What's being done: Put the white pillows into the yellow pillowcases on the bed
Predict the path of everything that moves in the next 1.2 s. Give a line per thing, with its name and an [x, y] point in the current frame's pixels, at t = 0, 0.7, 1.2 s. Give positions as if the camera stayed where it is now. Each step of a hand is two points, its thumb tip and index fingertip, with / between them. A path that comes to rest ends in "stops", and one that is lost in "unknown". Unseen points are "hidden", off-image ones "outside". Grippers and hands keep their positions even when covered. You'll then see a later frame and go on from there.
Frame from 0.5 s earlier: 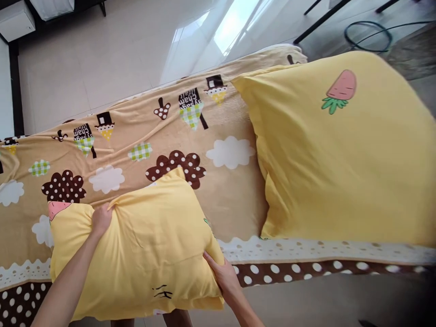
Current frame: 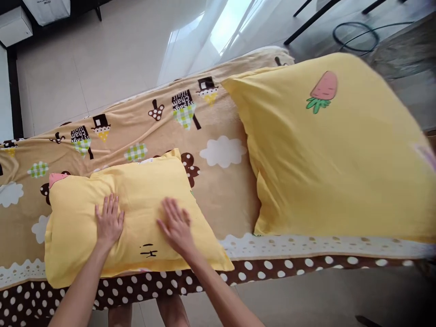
left hand: [119, 210]/[115, 195] [93, 203]/[92, 189] [77, 196]/[68, 189]
right hand: [165, 218]/[168, 202] [121, 203]/[119, 192] [159, 177]/[162, 166]

